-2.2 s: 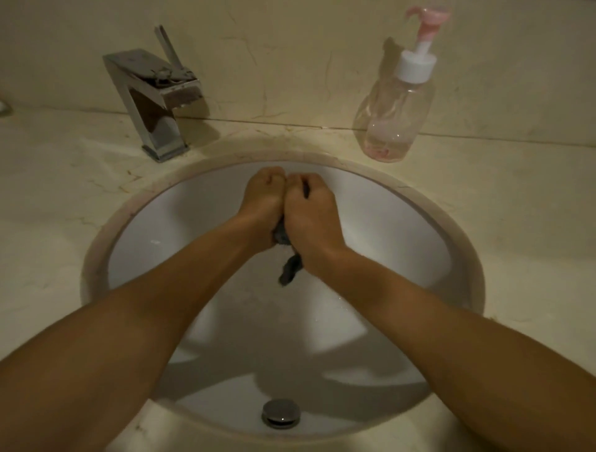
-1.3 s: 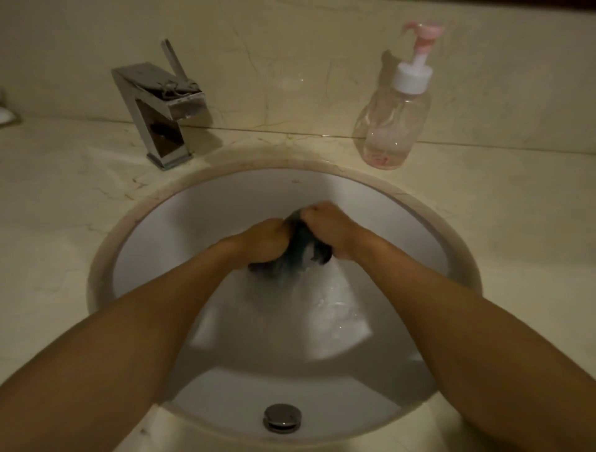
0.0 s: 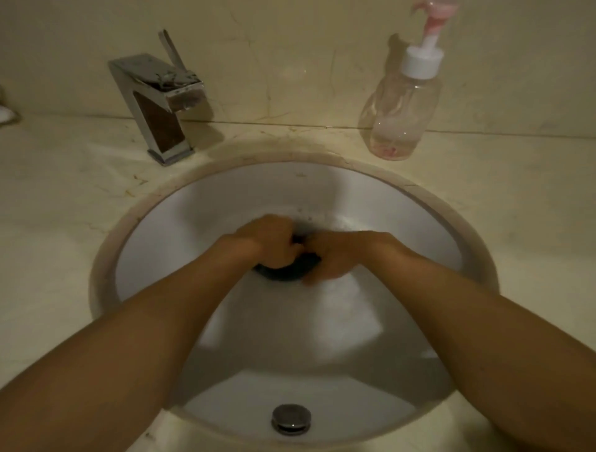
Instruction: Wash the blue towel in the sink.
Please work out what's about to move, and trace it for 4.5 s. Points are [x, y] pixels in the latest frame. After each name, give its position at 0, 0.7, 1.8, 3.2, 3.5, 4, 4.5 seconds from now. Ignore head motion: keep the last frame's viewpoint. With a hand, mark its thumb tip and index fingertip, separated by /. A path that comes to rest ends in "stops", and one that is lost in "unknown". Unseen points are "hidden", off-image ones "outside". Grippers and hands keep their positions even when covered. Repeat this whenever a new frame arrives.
blue towel: [291, 263] [293, 249] [298, 251] [324, 249] [283, 242] [299, 249] [291, 250]
left hand: [300, 244]/[282, 250] [288, 193]/[293, 207] [288, 212]/[272, 193] [309, 188]/[320, 178] [281, 182]/[293, 187] [300, 265]/[286, 256] [285, 197]/[293, 209]
right hand: [298, 277]/[294, 253] [290, 187]/[287, 206] [317, 218]/[325, 215] [322, 176]/[309, 193] [295, 185]/[284, 201] [305, 255]/[303, 228] [291, 200]/[290, 212]

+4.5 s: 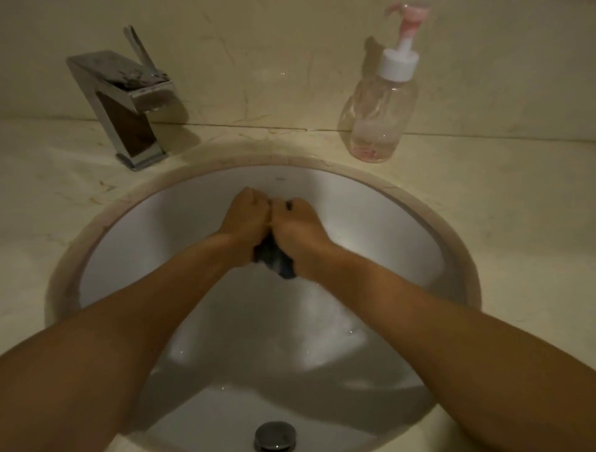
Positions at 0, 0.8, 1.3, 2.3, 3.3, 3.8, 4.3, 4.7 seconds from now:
blue towel: [273, 255] [275, 251] [283, 241] [276, 249] [276, 253] [281, 233] [304, 235] [282, 242]
left hand: [266, 201]/[274, 213] [270, 191]/[278, 178] [279, 264]/[270, 238] [266, 191]/[279, 199] [263, 269]/[267, 256] [278, 179]/[292, 196] [293, 184]/[305, 177] [291, 258]/[271, 254]
right hand: [272, 204]/[271, 216] [269, 210]/[256, 219] [298, 256]/[298, 234] [277, 191]/[271, 200] [282, 243]/[281, 243] [288, 193]/[275, 201] [301, 187]/[285, 199] [291, 266]/[284, 252]

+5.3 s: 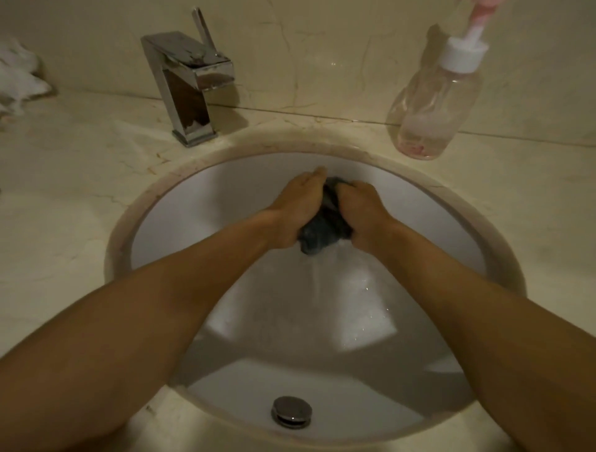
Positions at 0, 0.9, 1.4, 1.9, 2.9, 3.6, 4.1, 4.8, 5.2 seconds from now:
blue towel: [325, 222] [306, 222] [309, 244] [318, 223] [322, 231] [307, 247] [299, 228] [306, 227] [309, 242]
left hand: [320, 178]/[334, 196] [299, 168]/[309, 182] [305, 258]/[292, 240] [313, 188]/[321, 205] [319, 177]/[335, 191] [296, 262]/[288, 236] [301, 176]/[312, 197] [303, 168]/[317, 176] [301, 217]/[283, 201]
right hand: [331, 190]/[321, 196] [311, 194]/[299, 218] [332, 258]/[317, 237] [329, 196]/[324, 210] [327, 175]/[317, 182] [300, 256]/[309, 253] [309, 187]/[305, 192] [321, 181]/[308, 192] [340, 197]/[349, 210]

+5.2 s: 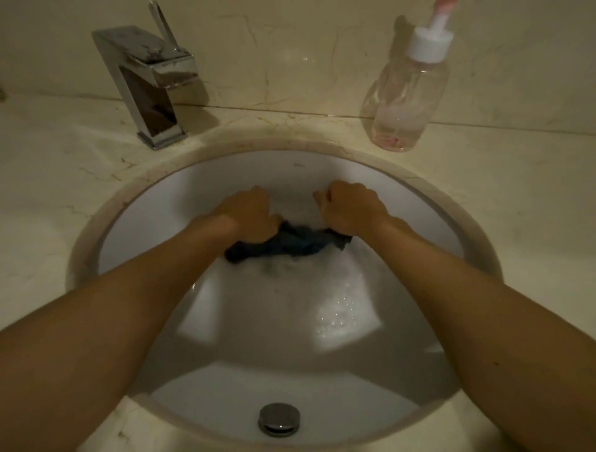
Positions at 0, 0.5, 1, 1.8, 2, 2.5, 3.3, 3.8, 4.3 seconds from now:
blue towel: [291, 241] [288, 240] [296, 207] [288, 221] [289, 230] [267, 225] [261, 207] [270, 194] [297, 197]
left hand: [281, 216]/[261, 201] [289, 253]/[275, 239] [305, 180]/[297, 204] [289, 188]/[280, 206] [280, 227]/[274, 208] [272, 207]/[265, 201] [273, 200]/[260, 182] [279, 203]/[278, 175] [294, 216]/[298, 193]
right hand: [319, 193]/[330, 206] [295, 237]/[299, 226] [319, 169]/[312, 183] [303, 183]/[306, 204] [313, 224]/[321, 221] [286, 259]/[296, 233] [286, 254]/[292, 235] [277, 239]/[289, 189] [287, 236]/[292, 210]

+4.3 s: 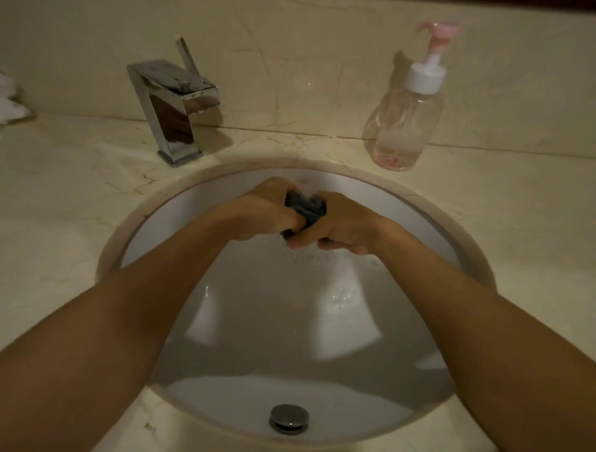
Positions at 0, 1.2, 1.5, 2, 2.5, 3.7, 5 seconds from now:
blue towel: [304, 212] [299, 244] [304, 225] [307, 234] [311, 214] [90, 81] [291, 178]
chrome faucet lever: [187, 58] [187, 58] [187, 58] [187, 58] [187, 58] [177, 44] [203, 65]
left hand: [301, 229]/[304, 208] [294, 247]/[287, 249] [288, 232]/[292, 212] [291, 233]/[296, 239] [316, 232]/[314, 208] [110, 56]/[100, 56] [322, 139]/[296, 162]
right hand: [294, 248]/[299, 224] [304, 254]/[297, 233] [302, 238]/[301, 222] [312, 236]/[313, 239] [316, 226]/[325, 216] [133, 47]/[170, 18] [308, 215]/[286, 171]

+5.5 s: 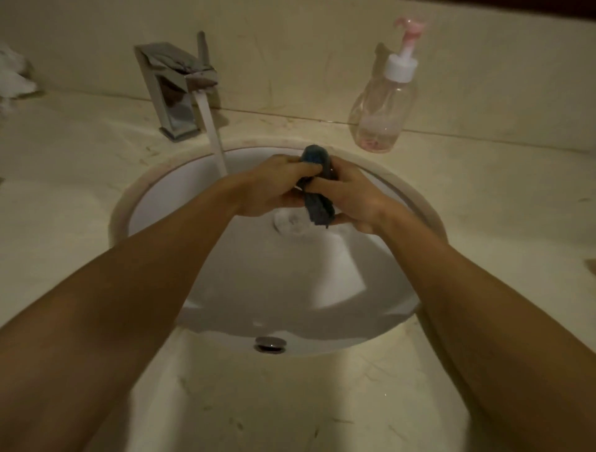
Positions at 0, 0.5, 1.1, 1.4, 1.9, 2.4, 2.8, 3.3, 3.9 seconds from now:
blue towel: [318, 185] [343, 191] [341, 200] [345, 199] [343, 202] [343, 202] [341, 202] stops
left hand: [318, 164]/[327, 173] [355, 255]/[349, 219] [264, 213]/[259, 205] [358, 254]/[356, 228] [276, 213]/[266, 208] [295, 227]/[288, 207] [331, 226]/[323, 216] [253, 214]/[249, 215] [303, 229]/[301, 213]
right hand: [307, 184]/[307, 167] [334, 179]/[339, 189] [335, 195]/[341, 210] [336, 191]/[348, 201] [333, 194]/[341, 206] [333, 194]/[341, 203] [331, 194]/[342, 198] [331, 195]/[342, 203] [328, 196]/[338, 199]

